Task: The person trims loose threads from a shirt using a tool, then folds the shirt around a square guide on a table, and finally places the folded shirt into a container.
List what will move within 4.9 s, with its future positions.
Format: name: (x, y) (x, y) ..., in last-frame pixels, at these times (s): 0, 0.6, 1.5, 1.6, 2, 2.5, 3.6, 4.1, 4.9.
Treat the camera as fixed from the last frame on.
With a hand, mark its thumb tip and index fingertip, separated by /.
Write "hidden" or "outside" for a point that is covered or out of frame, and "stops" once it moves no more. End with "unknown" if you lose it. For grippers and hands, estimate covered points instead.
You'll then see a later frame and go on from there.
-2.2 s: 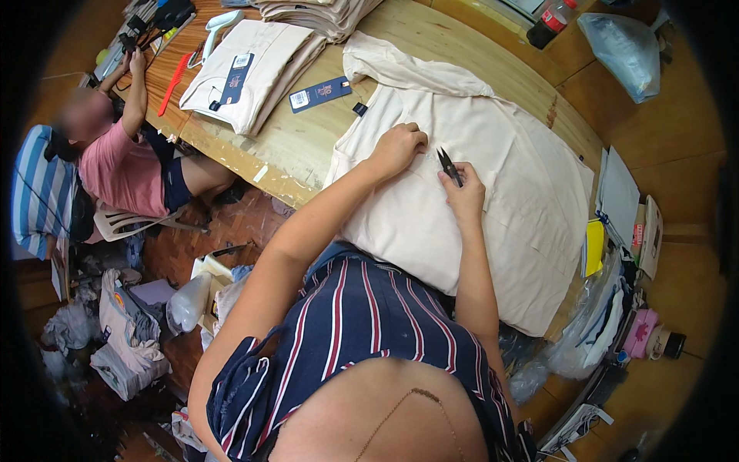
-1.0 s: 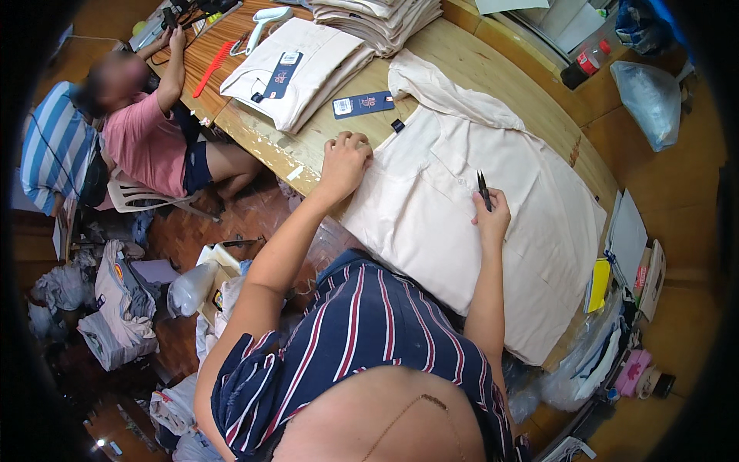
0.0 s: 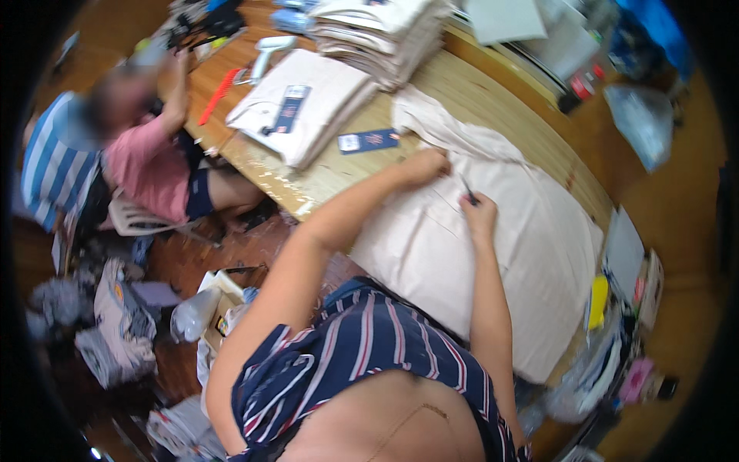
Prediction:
cream long-sleeved shirt: (479, 245) (484, 235) (477, 250) (479, 250) (485, 253) (492, 259) stops
black thread snips: (469, 192) (475, 193) (433, 233) (434, 234) (436, 237) (431, 252) (470, 238) (463, 235) (472, 232)
left hand: (441, 174)/(445, 173) (461, 169)/(460, 170) (477, 191)/(476, 191) (469, 206)/(470, 204) (446, 204)/(447, 201) (452, 199)/(451, 205) (442, 214)/(443, 221) (437, 211)/(439, 220) (456, 206)/(448, 203)
right hand: (458, 201)/(464, 198) (470, 195)/(473, 195) (452, 229)/(448, 221) (451, 228)/(448, 221) (453, 233)/(447, 223) (441, 249)/(440, 239) (462, 238)/(472, 232) (455, 236)/(465, 230) (461, 230)/(468, 230)

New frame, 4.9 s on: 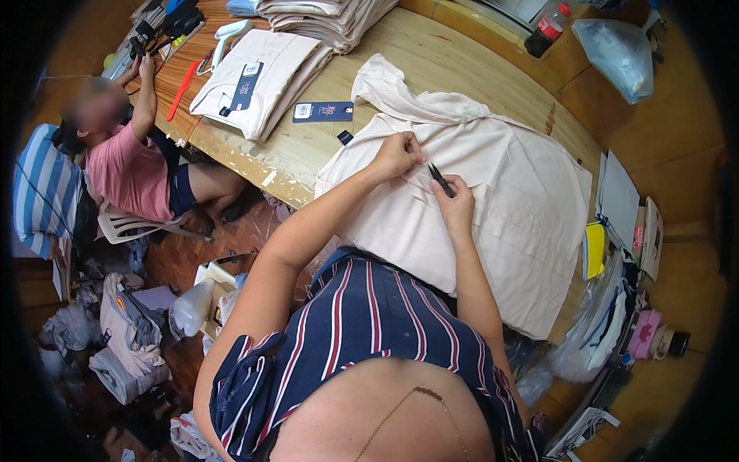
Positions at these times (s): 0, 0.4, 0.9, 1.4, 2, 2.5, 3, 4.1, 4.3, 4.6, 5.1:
cream long-sleeved shirt: (468, 208) (463, 203) (463, 203) (446, 188) (447, 188) (473, 140) (627, 12) (462, 181) stops
black thread snips: (441, 180) (443, 179) (583, 268) (579, 302) stops
left hand: (424, 158)/(416, 155) (393, 148)/(382, 146) (240, 234)/(240, 223) (367, 108)/(367, 96) (401, 102)/(377, 74) outside unknown
right hand: (432, 181)/(442, 181) (435, 180)/(443, 179) (581, 270)/(587, 274) (528, 253)/(542, 240) (561, 189)/(578, 190) (660, 189)/(660, 182) unknown

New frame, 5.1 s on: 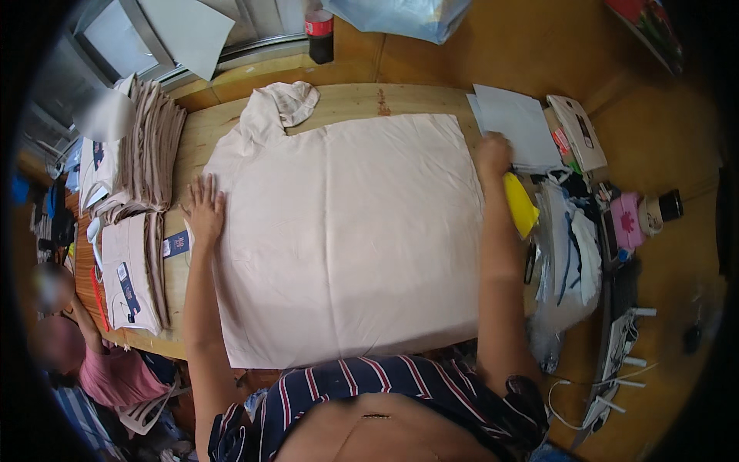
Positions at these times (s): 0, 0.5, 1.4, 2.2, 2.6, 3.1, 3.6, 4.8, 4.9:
cream long-sleeved shirt: (344, 237) (344, 237) (344, 237) (344, 237) (344, 237) (341, 228) (334, 267) (270, 303) (271, 306)
square cardboard folding guide: hidden hidden (265, 240) (263, 250) (256, 261) (262, 275) stops
left hand: (220, 194)/(210, 176) (269, 301)/(251, 275) (243, 316)/(227, 301) (239, 317)/(222, 304) (220, 294)/(208, 283) (225, 149)/(223, 149) (222, 271)/(217, 258) (230, 279)/(220, 256) (227, 278)/(221, 257)
right hand: (481, 138)/(487, 137) (536, 139)/(538, 139) (307, 281)/(316, 260) (301, 293)/(308, 260) (405, 178)/(410, 162) (459, 118)/(470, 107) (497, 258)/(494, 250) (237, 335)/(219, 328) (249, 391)/(231, 382)

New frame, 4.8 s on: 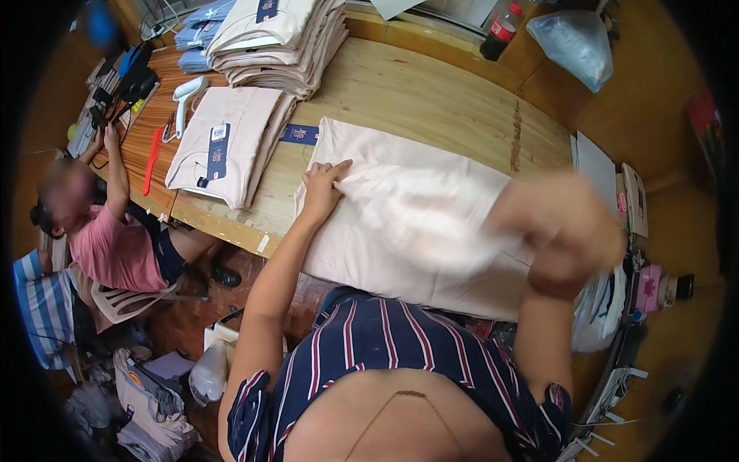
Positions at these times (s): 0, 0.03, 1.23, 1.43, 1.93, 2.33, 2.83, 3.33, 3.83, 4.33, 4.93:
cream long-sleeved shirt: (416, 219) (415, 222) (438, 228) (430, 222) (434, 227) (434, 280) (432, 238) (437, 240) (442, 234) (418, 217) (419, 226)
left hand: (346, 189)/(351, 163) (345, 187)/(352, 164) (369, 161)/(365, 134) (292, 201)/(273, 180) (340, 305)/(340, 286) (302, 325)/(314, 305) (338, 172)/(331, 167) (458, 263)/(474, 240) (460, 252)/(475, 230) (462, 245)/(476, 224) (314, 226)/(309, 214)
right hand: (510, 196)/(494, 185) (481, 259)/(464, 246) (541, 231)/(551, 220) (557, 289)/(568, 287) (537, 325)/(541, 325) (578, 339)/(583, 329) (558, 247)/(562, 250) (548, 262)/(563, 256) (549, 302)/(551, 310) (541, 261)/(554, 251) (356, 282)/(336, 272)

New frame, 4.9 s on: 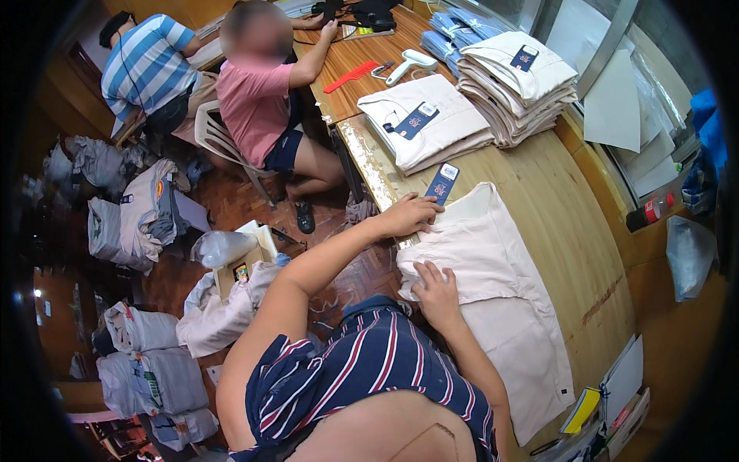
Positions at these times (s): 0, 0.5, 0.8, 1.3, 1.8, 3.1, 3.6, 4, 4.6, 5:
cream long-sleeved shirt: (497, 295) (504, 292) (500, 286) (501, 284) (506, 292) (500, 300) (508, 299) (497, 273) stops
left hand: (426, 232)/(430, 221) (430, 228)/(440, 216) (430, 229)/(444, 213) (432, 225)/(455, 208) (430, 226)/(455, 206) (483, 275)/(502, 258) (516, 365)/(536, 351) (540, 297)/(535, 303) (518, 341)/(541, 322) (515, 331)/(529, 319)
right hand: (421, 296)/(416, 276) (578, 245)/(587, 249) (582, 224)/(588, 230) (594, 200)/(593, 196) (563, 369)/(566, 365) (517, 416)/(526, 428) (530, 405)/(534, 410) (494, 343)/(503, 331) (564, 333)/(568, 332) (569, 364)/(572, 365)

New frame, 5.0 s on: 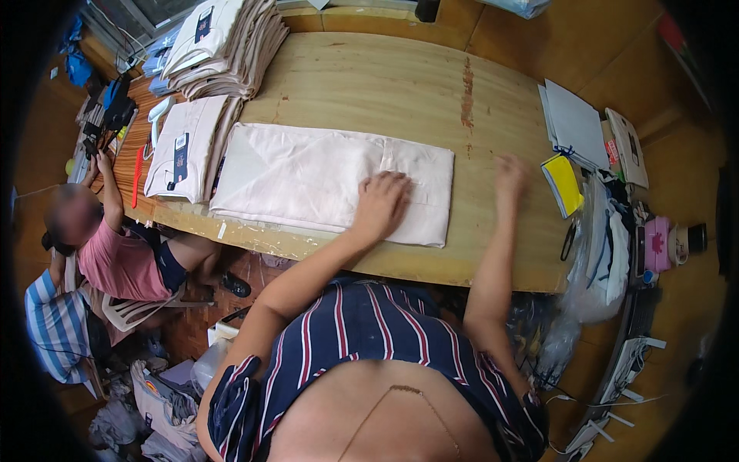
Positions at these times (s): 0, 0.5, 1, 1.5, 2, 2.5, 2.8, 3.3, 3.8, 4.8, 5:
black thread snips: (569, 240) (569, 240) (569, 240) (569, 240) (569, 240) (569, 240) (569, 240) (569, 240) (569, 240) (538, 224) (443, 211)
left hand: (406, 200)/(407, 179) (412, 161)/(410, 158) (403, 159)/(401, 159) (408, 199)/(410, 189) (407, 199)/(408, 190) (397, 163)/(398, 169) (413, 155)/(416, 163) (430, 193)/(433, 187) (402, 188)/(397, 192) (392, 204)/(390, 214) (391, 207)/(390, 216)
right hand: (503, 166)/(507, 164) (449, 175)/(450, 164) (437, 203)/(437, 197) (432, 198)/(436, 192) (460, 192)/(459, 186) (445, 201)/(444, 198) (445, 204)/(445, 201) (440, 208)/(441, 204) (444, 219)/(447, 216) (531, 229)/(542, 214) (448, 221)/(452, 201)

